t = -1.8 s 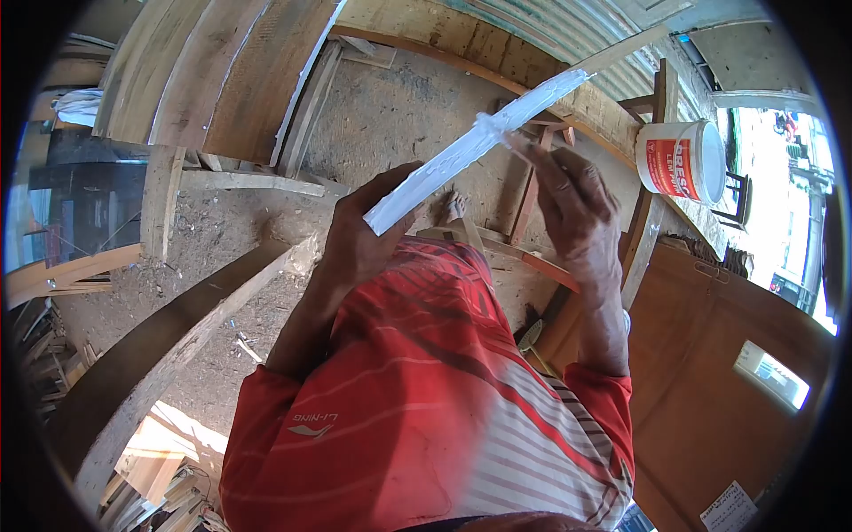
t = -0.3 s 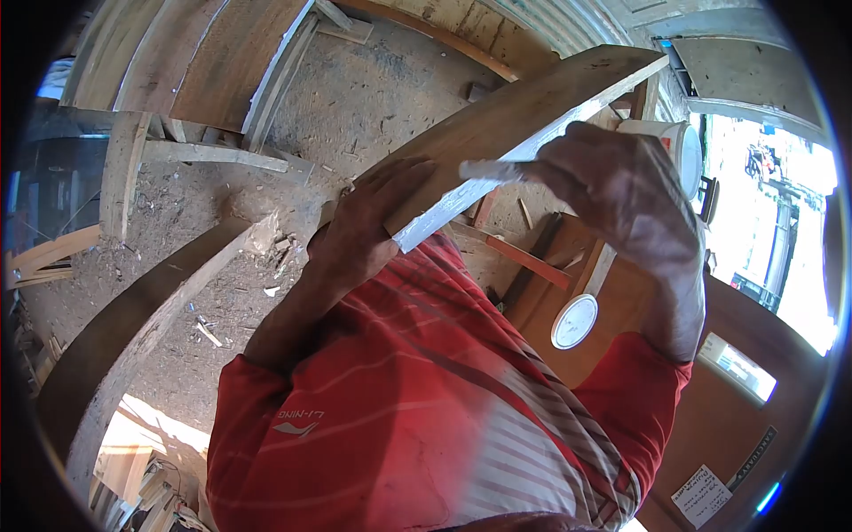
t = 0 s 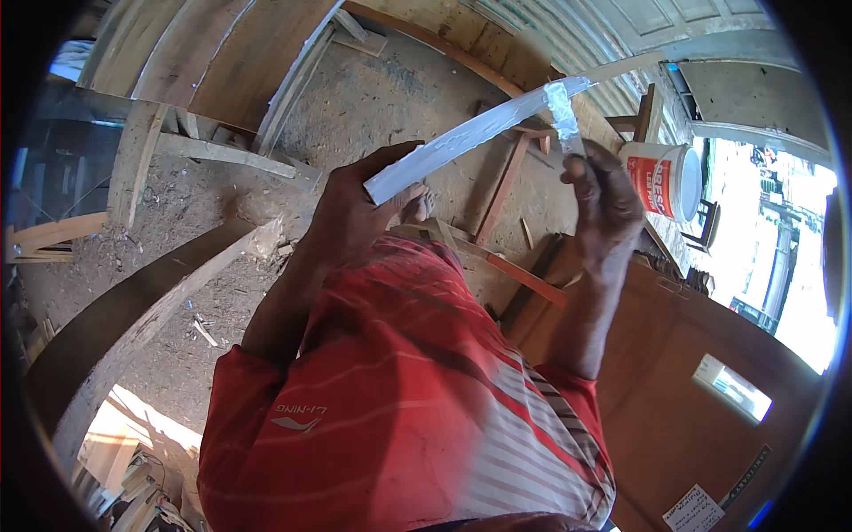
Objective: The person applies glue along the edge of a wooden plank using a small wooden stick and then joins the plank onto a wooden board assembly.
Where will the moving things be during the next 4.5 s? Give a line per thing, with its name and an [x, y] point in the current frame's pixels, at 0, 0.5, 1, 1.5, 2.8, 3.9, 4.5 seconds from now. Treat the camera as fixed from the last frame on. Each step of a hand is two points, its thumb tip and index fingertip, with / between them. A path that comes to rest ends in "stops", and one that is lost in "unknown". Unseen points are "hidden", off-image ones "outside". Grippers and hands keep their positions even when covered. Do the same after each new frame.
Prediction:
long wooden plank with glued edge: [495, 122] [494, 114] [508, 107] [514, 120] [514, 103] [497, 83] [515, 100]
small wooden glue stick: [568, 130] [497, 124] [590, 122] [609, 87] [699, 193] [691, 190] [700, 142]
left hand: [419, 192]/[423, 153] [419, 185]/[414, 150] [415, 184]/[413, 149] [422, 195]/[421, 156] [398, 197]/[387, 172] [377, 195]/[343, 170] [407, 197]/[386, 171]
right hand: [568, 164]/[572, 148] [480, 147]/[482, 135] [582, 149]/[585, 140] [613, 120]/[617, 104] [706, 208]/[703, 200] [703, 202]/[696, 204] [706, 168]/[700, 155]

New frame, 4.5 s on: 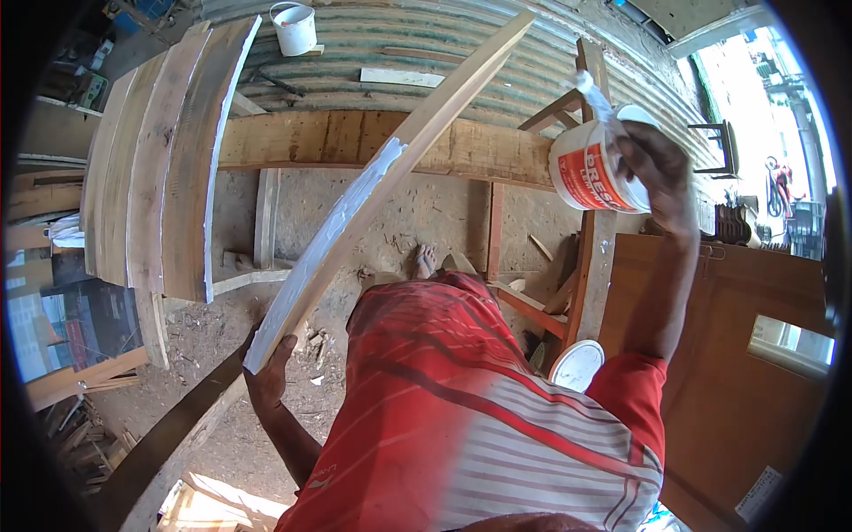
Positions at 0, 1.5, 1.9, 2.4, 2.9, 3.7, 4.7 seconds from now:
small wooden glue stick: [602, 109] [506, 75] [508, 53] [542, 46] [505, 73] [514, 69] [489, 90]
right hand: [624, 144]/[613, 125] [533, 97]/[523, 81] [538, 79]/[527, 58] [555, 70]/[547, 49] [528, 94]/[520, 73] [536, 101]/[526, 80] [511, 116]/[503, 98]

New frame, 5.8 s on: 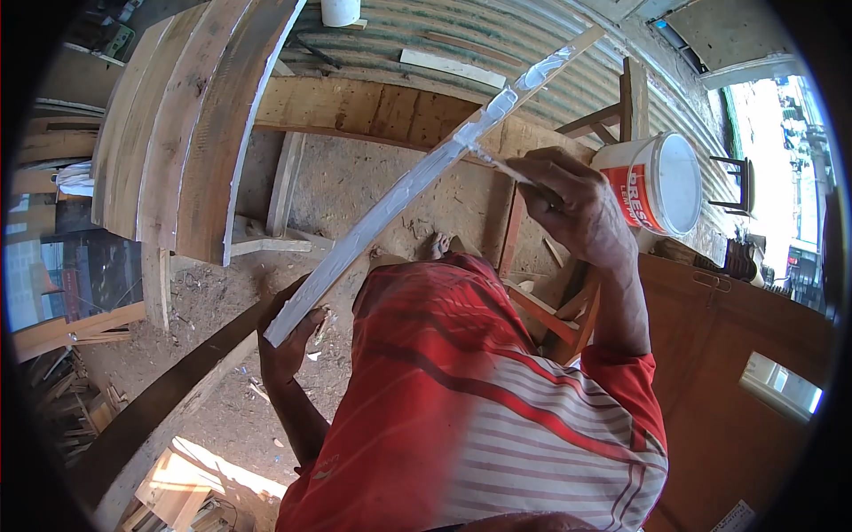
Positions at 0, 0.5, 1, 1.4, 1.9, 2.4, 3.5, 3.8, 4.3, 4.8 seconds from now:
long wooden plank with glued edge: [423, 177] [423, 176] [419, 179] [417, 181] [416, 182] [413, 183] [408, 189] [410, 190] [442, 150] [439, 151]
small wooden glue stick: [495, 161] [530, 129] [540, 127] [556, 105] [556, 113] [541, 128] [494, 167] [468, 166] [515, 127] [478, 154]
right hand: [534, 186]/[519, 161] [560, 152]/[551, 127] [566, 143]/[559, 122] [570, 134]/[565, 114] [567, 137]/[561, 115] [559, 150]/[554, 127] [524, 194]/[510, 167] [507, 190]/[493, 164] [530, 173]/[531, 147] [496, 207]/[496, 175]

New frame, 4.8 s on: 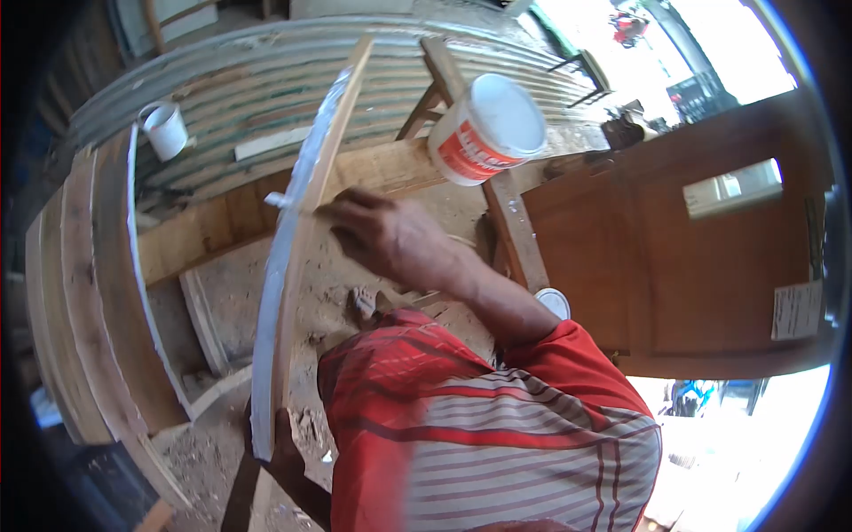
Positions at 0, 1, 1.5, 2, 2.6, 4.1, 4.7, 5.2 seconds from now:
long wooden plank with glued edge: [292, 223] [279, 286] [280, 285] [281, 280] [282, 280] [285, 257] stops
small wooden glue stick: [304, 210] [291, 242] [284, 274] [301, 204] [293, 246] [325, 168] [382, 94] [363, 117]
left hand: [280, 412]/[258, 398] [277, 411]/[252, 389] [278, 411]/[253, 390] [277, 410]/[254, 389] [279, 410]/[257, 391] [279, 413]/[256, 397] [266, 428]/[244, 410] [265, 426]/[240, 408]
right hand: [343, 241]/[327, 216] [332, 261]/[308, 245] [333, 284]/[301, 271] [342, 219]/[306, 206] [338, 257]/[313, 241] [320, 197]/[321, 189] [393, 114]/[392, 100] [398, 137]/[383, 122]

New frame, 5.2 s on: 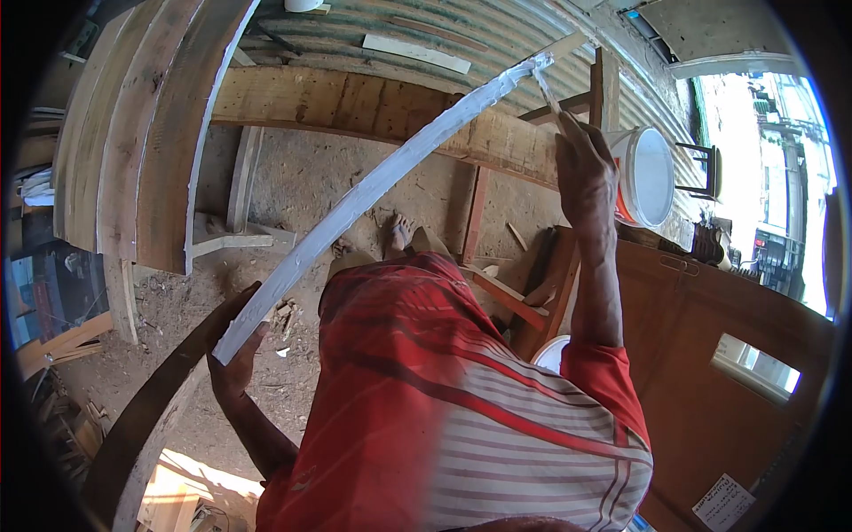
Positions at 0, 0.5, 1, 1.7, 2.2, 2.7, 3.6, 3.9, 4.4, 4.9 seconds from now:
small wooden glue stick: [549, 97] [553, 86] [548, 97] [564, 94] [552, 95] [537, 98] [552, 101] [505, 128] [466, 151] [469, 156]
right hand: [568, 138]/[565, 116] [570, 119]/[566, 97] [569, 117]/[566, 96] [574, 122]/[572, 98] [565, 127]/[560, 100] [552, 140]/[548, 111] [566, 143]/[569, 116] [526, 165]/[524, 137] [504, 186]/[494, 160] [498, 194]/[488, 164]

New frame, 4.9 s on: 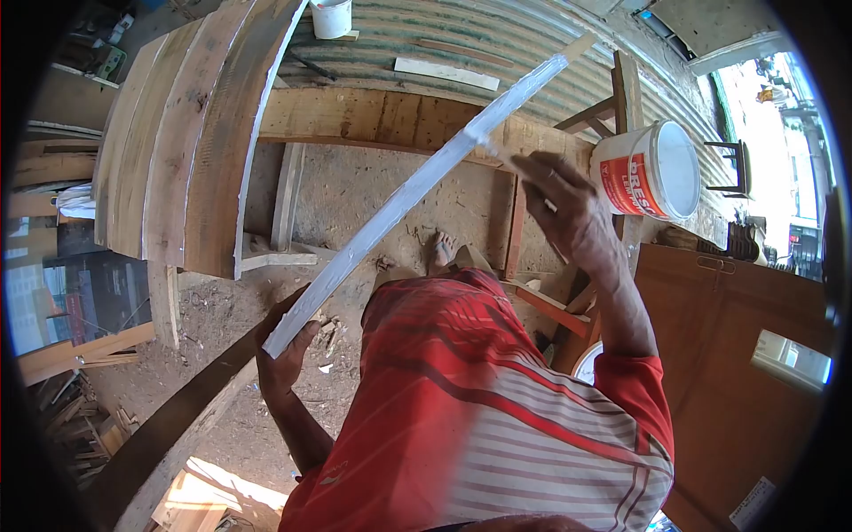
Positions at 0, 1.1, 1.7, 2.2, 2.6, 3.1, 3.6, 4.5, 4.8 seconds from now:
long wooden plank with glued edge: [417, 186] [423, 179] [425, 158] [428, 140] [417, 150] [422, 152] [423, 162] stops
small wooden glue stick: [502, 154] [611, 91] [681, 143] [657, 161] [677, 165] [706, 171] [624, 82] [597, 82] [599, 72]
left hand: [316, 324]/[300, 296] [315, 322]/[299, 298] [302, 324]/[281, 310] [293, 321]/[276, 308] [293, 324]/[276, 312] [293, 319]/[271, 304] [305, 322]/[286, 306] [306, 319]/[288, 298] [303, 317]/[285, 294]
right hand: [531, 188]/[520, 160] [629, 124]/[628, 105] [698, 158]/[694, 169] [669, 166]/[667, 169] [644, 171]/[645, 175] [721, 192]/[713, 194] [643, 106]/[637, 100] [613, 103]/[610, 88] [615, 98]/[615, 81]

